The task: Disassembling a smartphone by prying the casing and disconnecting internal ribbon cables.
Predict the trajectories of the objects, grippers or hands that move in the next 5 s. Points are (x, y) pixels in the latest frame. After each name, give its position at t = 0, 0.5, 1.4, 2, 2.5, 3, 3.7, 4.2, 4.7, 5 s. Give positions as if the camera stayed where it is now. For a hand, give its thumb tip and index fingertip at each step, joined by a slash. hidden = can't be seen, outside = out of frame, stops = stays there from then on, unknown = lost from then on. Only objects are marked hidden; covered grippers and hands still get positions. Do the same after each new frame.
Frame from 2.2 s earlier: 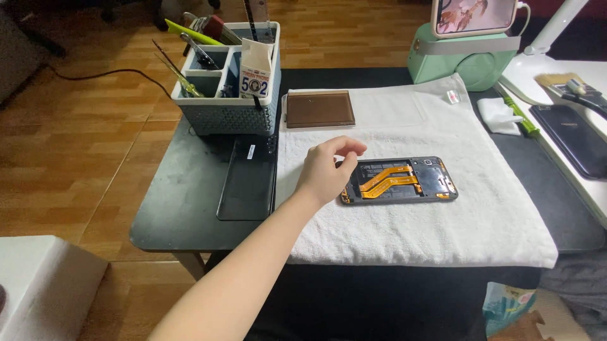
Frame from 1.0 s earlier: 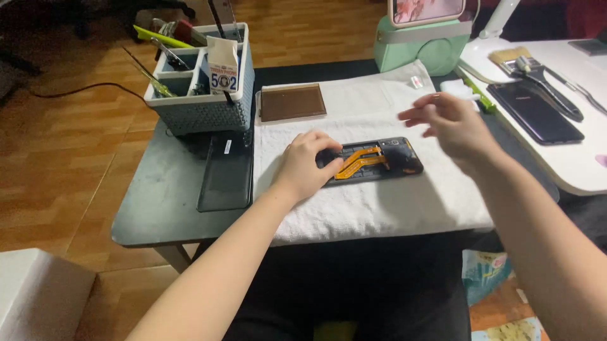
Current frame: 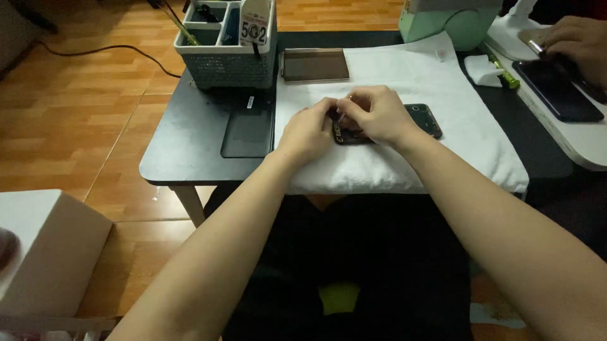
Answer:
thin metal pry blade: (342, 113) hidden hidden (352, 116) (357, 108) (355, 111) stops
left hand: (329, 119)/(339, 105) (330, 121)/(338, 114) (340, 130)/(342, 118) (334, 126)/(337, 128) (337, 126)/(337, 116) (339, 121)/(332, 120) (339, 101)/(329, 99) (338, 68)/(335, 77) (338, 67)/(338, 74) (331, 57)/(335, 70)
right hand: (336, 102)/(339, 113) (338, 104)/(339, 113) (341, 108)/(340, 114) (360, 97)/(350, 108) stops

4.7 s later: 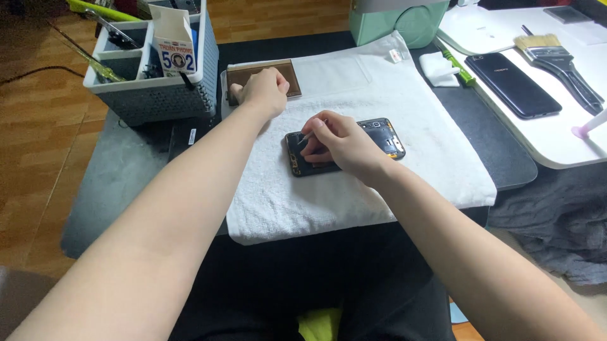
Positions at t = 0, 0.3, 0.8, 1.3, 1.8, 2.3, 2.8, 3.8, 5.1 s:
left hand: (287, 84)/(288, 91) (276, 74)/(284, 88) (276, 144)/(291, 133) (291, 150)/(294, 141) (289, 149)/(293, 138) (284, 149)/(293, 136) (286, 150)/(291, 135) (286, 149)/(291, 135) (281, 160)/(288, 148)
right hand: (313, 119)/(302, 132) (309, 122)/(300, 135) (297, 125)/(297, 137) (292, 149)/(296, 157) (295, 149)/(298, 160) (291, 154)/(307, 163) (288, 158)/(309, 169) (296, 159)/(304, 168) (292, 159)/(284, 148)

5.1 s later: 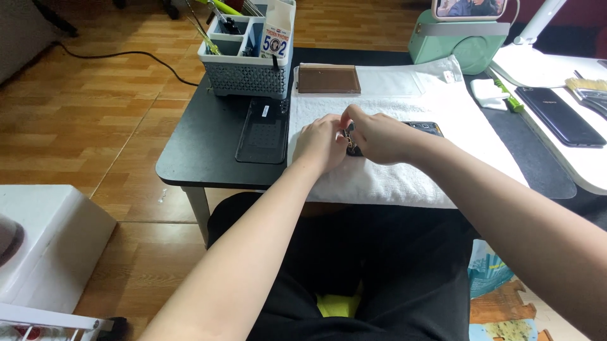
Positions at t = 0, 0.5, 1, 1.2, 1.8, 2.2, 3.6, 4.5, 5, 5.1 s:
left hand: (339, 141)/(346, 133) (340, 139)/(347, 136) (343, 137)/(348, 138) (339, 139)/(345, 134) (340, 139)/(344, 137) (340, 137)/(348, 135) (354, 152)/(352, 113) (352, 155)/(344, 115) stops

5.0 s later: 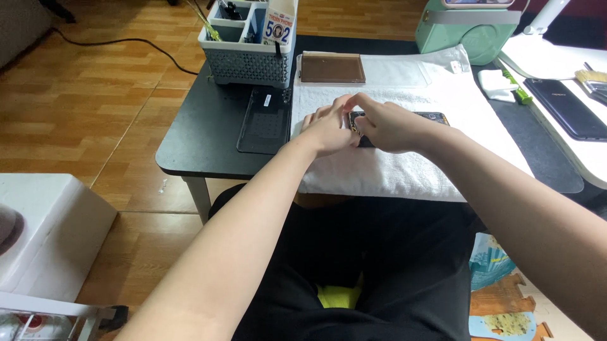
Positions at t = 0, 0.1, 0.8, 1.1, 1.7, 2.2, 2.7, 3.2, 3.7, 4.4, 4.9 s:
thin metal pry blade: hidden hidden (381, 130) (382, 129) (388, 126) (388, 124) (388, 123) (404, 104) (399, 101) (467, 74) (488, 106)
left hand: (355, 148)/(346, 101) (354, 148)/(346, 101) (361, 141)/(357, 131) (364, 140)/(361, 137) (367, 137)/(363, 127) (369, 135)/(363, 135) (361, 121)/(355, 128) (360, 65)/(353, 66) (358, 69)/(355, 76) (344, 115)/(349, 97) (340, 119)/(349, 95)
right hand: (363, 122)/(350, 112) (362, 127)/(349, 114) (390, 127)/(376, 113) (387, 128)/(375, 117) (387, 127)/(372, 122) (386, 127)/(372, 126) (389, 125)/(375, 127) (392, 119)/(382, 121) (390, 118)/(378, 120) (468, 82)/(475, 80) (492, 110)/(488, 108)

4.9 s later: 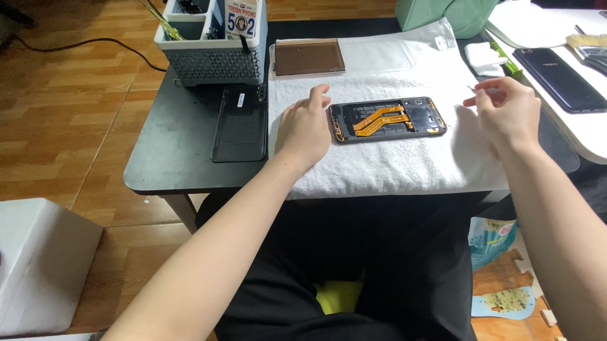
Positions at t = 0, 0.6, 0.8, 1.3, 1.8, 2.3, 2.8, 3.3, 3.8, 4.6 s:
opened black smartphone with orange ribbon cables: (387, 119) (388, 119) (385, 121) (372, 99) (358, 94) (361, 97) (365, 101) (364, 97) (354, 95) (357, 97)
thin metal pry blade: (474, 91) (457, 102) (459, 103) (465, 104) (472, 105) stops
left hand: (319, 116)/(326, 88) (368, 144)/(339, 91) (366, 145)/(339, 90) (343, 113)/(325, 51) (335, 95)/(328, 82) (346, 103)/(332, 87) (348, 106)/(340, 96) (347, 101)/(336, 95) (322, 79)/(310, 89) (317, 88)/(321, 105)
right hand: (479, 91)/(475, 90) (467, 99)/(457, 95) (447, 102)/(430, 98) (432, 80)/(426, 73) (407, 93)/(413, 81) (402, 94)/(402, 83) (395, 99)/(409, 82) (400, 96)/(409, 81) (410, 93)/(409, 67) (403, 99)/(411, 67)

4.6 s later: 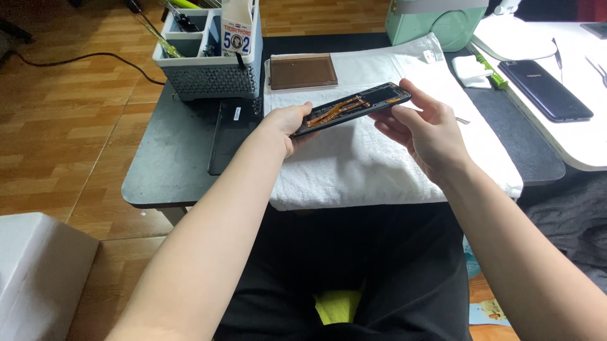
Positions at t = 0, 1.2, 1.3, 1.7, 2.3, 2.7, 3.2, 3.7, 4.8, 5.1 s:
opened black smartphone with orange ribbon cables: (349, 109) (349, 94) (349, 105) (349, 121) (351, 123) (353, 130) (353, 132) (351, 125) (349, 121) (349, 119)
left hand: (311, 101)/(314, 117) (337, 75)/(319, 84) (346, 84)/(343, 95) (344, 104)/(333, 117) (345, 108)/(331, 120) (351, 112)/(338, 122) (351, 114)/(334, 119) (346, 107)/(329, 118) stops
right hand: (392, 111)/(399, 81) (379, 130)/(368, 141) (370, 139)/(357, 147) (365, 144)/(353, 154) (366, 149)/(357, 157) (367, 163)/(364, 170) (362, 162)/(370, 175) (368, 155)/(365, 168) (365, 154)/(361, 159) (364, 149)/(359, 155)

